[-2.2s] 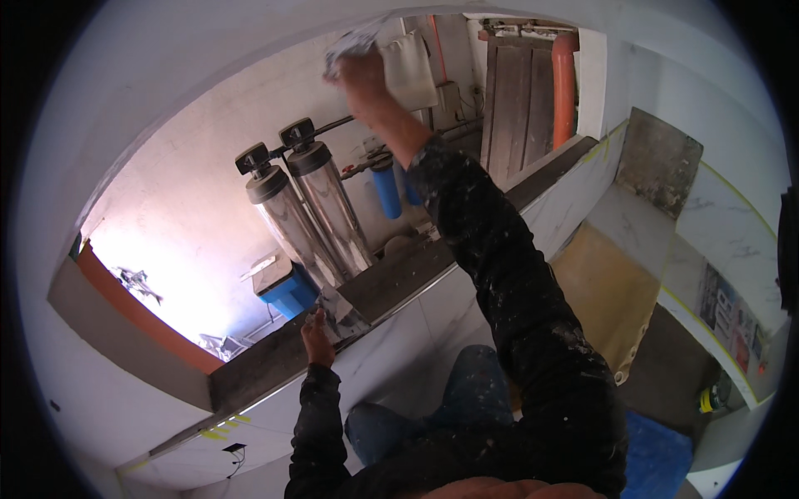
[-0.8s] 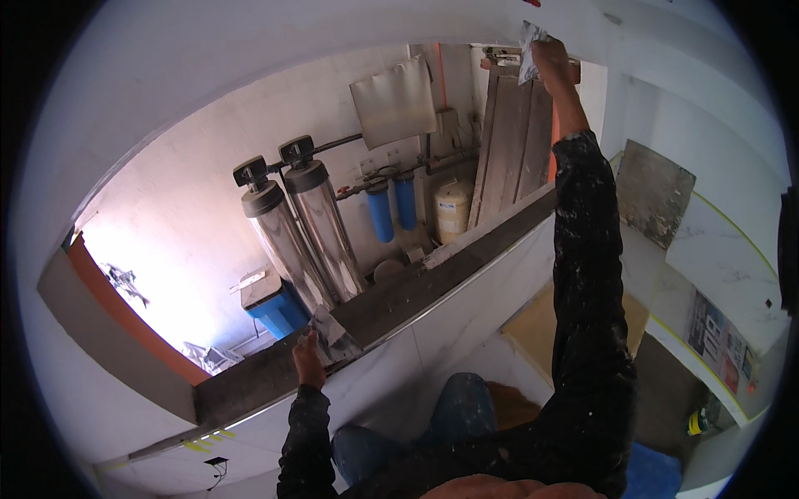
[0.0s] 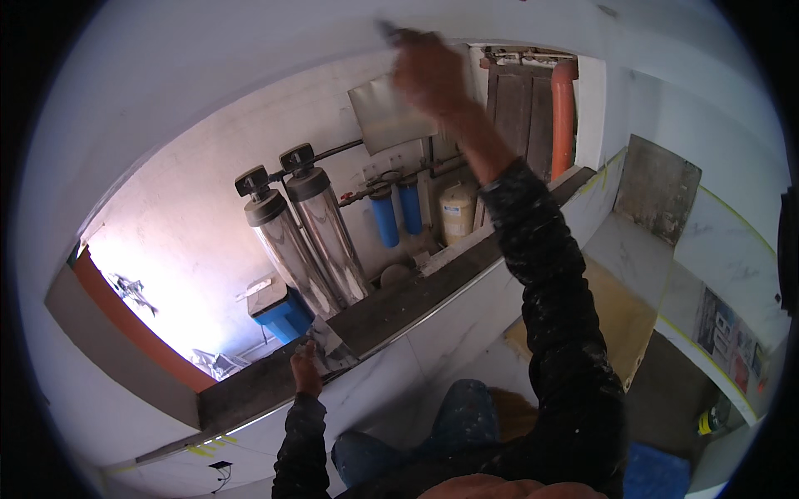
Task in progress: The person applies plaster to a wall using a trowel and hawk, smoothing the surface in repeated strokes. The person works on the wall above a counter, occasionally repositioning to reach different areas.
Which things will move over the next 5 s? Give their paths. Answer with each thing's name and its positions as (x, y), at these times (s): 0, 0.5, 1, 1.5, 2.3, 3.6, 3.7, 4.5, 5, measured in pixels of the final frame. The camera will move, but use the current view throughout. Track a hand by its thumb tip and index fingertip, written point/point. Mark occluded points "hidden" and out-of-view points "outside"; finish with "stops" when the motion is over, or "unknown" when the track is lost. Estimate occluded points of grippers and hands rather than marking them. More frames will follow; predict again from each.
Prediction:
plaster-coated metal scraper: (391, 34) (419, 20) (392, 43) (480, 39) (457, 37) (477, 54) (461, 53) (496, 64) (488, 69)
right hand: (405, 63)/(403, 51) (414, 51)/(421, 40) (423, 68)/(399, 39) (479, 59)/(474, 36) (471, 54)/(470, 38) (447, 74)/(464, 63) (425, 74)/(446, 63) (469, 73)/(485, 68) (483, 81)/(484, 73)

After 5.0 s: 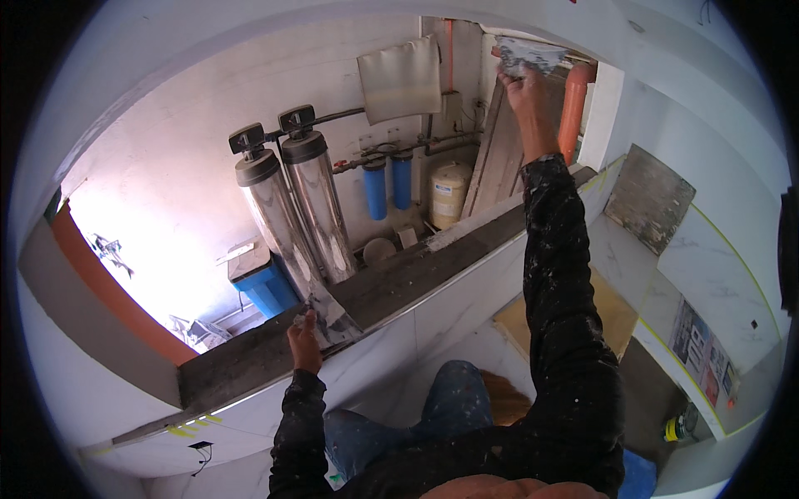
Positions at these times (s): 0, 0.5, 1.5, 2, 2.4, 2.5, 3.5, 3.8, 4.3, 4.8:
plaster-coated metal scraper: (528, 56) (392, 44) (529, 47) (526, 51) (460, 50) (499, 60) (395, 34) (561, 51) (541, 31) (404, 37)
metal scraper with plaster blob: (331, 317) (331, 319) (331, 317) (330, 317) (330, 317) (329, 318) (328, 317) (331, 318) (331, 316) (337, 294)
left hand: (311, 314)/(315, 325) (311, 313)/(318, 325) (309, 311)/(311, 334) (308, 310)/(312, 321) (309, 312)/(312, 322) (308, 310)/(313, 323) (308, 312)/(312, 323) (309, 311)/(315, 320) (309, 311)/(316, 330) (308, 307)/(315, 288)
right hand: (522, 67)/(522, 60) (381, 64)/(395, 49) (507, 40)/(512, 30) (499, 52)/(503, 46) (460, 58)/(455, 57) (476, 71)/(480, 59) (398, 41)/(398, 36) (559, 46)/(563, 48) (538, 22)/(540, 25) (422, 53)/(420, 38)

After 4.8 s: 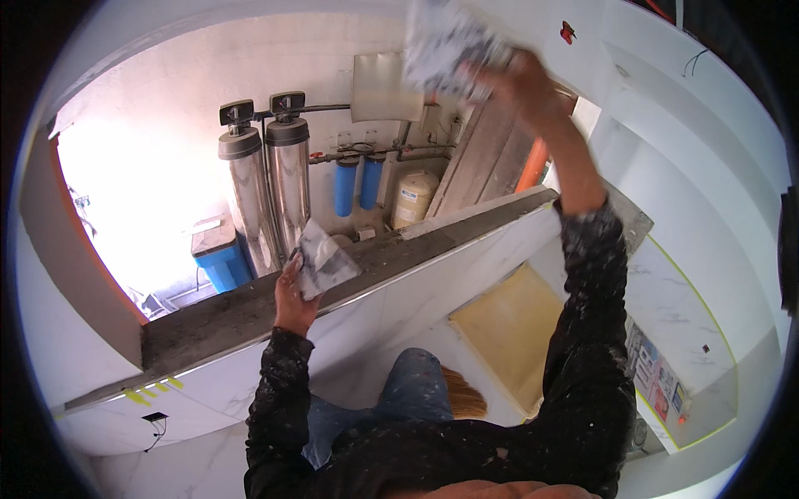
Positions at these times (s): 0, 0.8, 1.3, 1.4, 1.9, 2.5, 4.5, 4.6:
plaster-coated metal scraper: (449, 50) (529, 86) (402, 66) (396, 83) (474, 107) (415, 60) (425, 45) (368, 48)
metal scraper with plaster blob: (322, 261) (210, 358) (210, 362) (228, 356) (282, 325) (244, 378) (204, 385) (210, 372)
left hand: (293, 269)/(301, 253) (194, 368)/(199, 351) (202, 373)/(202, 357) (207, 370)/(210, 349) (253, 329)/(259, 306) (222, 390)/(223, 364) (186, 391)/(189, 374) (191, 381)/(195, 366)
right hand: (462, 65)/(457, 54) (519, 86)/(510, 83) (397, 75)/(411, 64) (389, 102)/(388, 99) (460, 116)/(462, 112) (404, 65)/(416, 58) (402, 51)/(402, 56) (359, 67)/(356, 72)

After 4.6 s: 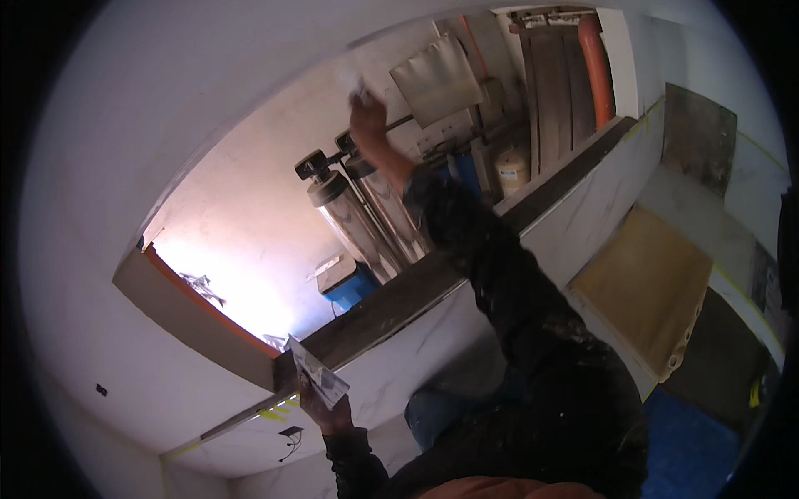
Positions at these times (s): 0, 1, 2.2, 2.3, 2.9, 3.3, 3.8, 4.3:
plaster-coated metal scraper: (353, 77) (423, 248) (382, 299) (377, 307) (500, 348) (508, 345) (524, 386) (506, 399)
metal scraper with plaster blob: (318, 374) (321, 253) (385, 326) (377, 328) (366, 302) (369, 304) (368, 312) (364, 322)
left hand: (302, 384)/(305, 372) (328, 293)/(302, 279) (387, 323)/(387, 304) (394, 327)/(392, 310) (359, 311)/(353, 294) (368, 316)/(349, 298) (363, 327)/(348, 306) (360, 324)/(342, 314)
right hand: (356, 96)/(359, 99) (446, 242)/(436, 238) (419, 309)/(382, 297) (423, 319)/(385, 311) (512, 333)/(504, 335) (521, 357)/(513, 343) (549, 391)/(528, 368) (527, 417)/(513, 393)

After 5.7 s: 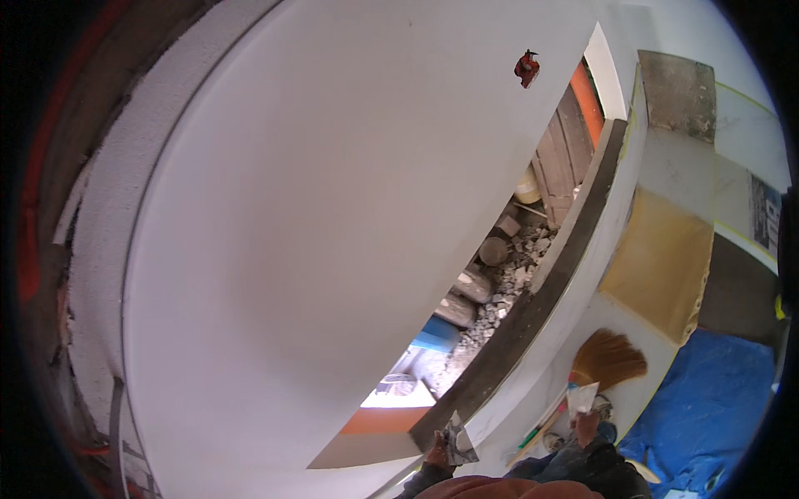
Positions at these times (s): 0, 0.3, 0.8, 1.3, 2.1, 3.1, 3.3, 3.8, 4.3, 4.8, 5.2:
plaster-coated metal scraper: (582, 399) (540, 285) (476, 34) (616, 366) (493, 415) (461, 447) (451, 453) (351, 472) (284, 389) (293, 395) (278, 427)
metal scraper with plaster blob: (458, 440) (425, 455) (398, 462) (430, 448) (381, 478) outside outside outside outside outside outside
left hand: (435, 434)/(457, 428) (403, 446)/(420, 436) (377, 459)/(395, 447) (411, 448)/(428, 438) (385, 484)/(368, 473) outside outside outside outside outside outside
right hand: (577, 412)/(577, 411) (539, 311)/(538, 300) (482, 47)/(484, 30) (620, 366)/(620, 363) (507, 405)/(496, 407) (485, 448)/(462, 440) (475, 451)/(448, 444) (352, 469)/(355, 461) (277, 387)/(268, 372) (285, 391)/(284, 377) (268, 418)/(273, 411)

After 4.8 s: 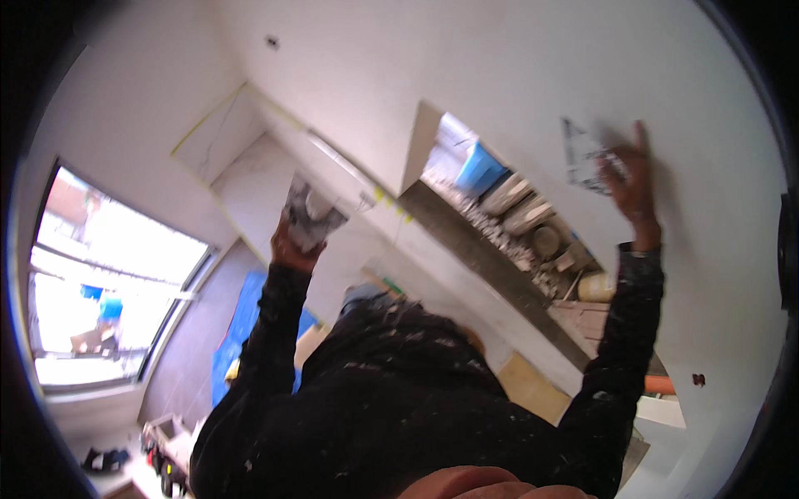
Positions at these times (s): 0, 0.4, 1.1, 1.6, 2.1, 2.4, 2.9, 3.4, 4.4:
plaster-coated metal scraper: (588, 158) (572, 147) (409, 111) (582, 172) (550, 82) (614, 120) (637, 103) (627, 84) (607, 50)
metal scraper with plaster blob: (311, 213) (367, 131) (390, 84) outside outside outside outside outside outside
left hand: (290, 216)/(301, 197) (348, 139)/(349, 113) (373, 91)/(406, 78) outside outside outside outside stops
right hand: (602, 160)/(607, 155) (599, 153)/(590, 147) (433, 137)/(427, 124) (572, 187)/(589, 177) (533, 103)/(562, 94) (583, 113)/(607, 120) (598, 103)/(628, 93) (637, 143)/(653, 149) (605, 48)/(618, 56)

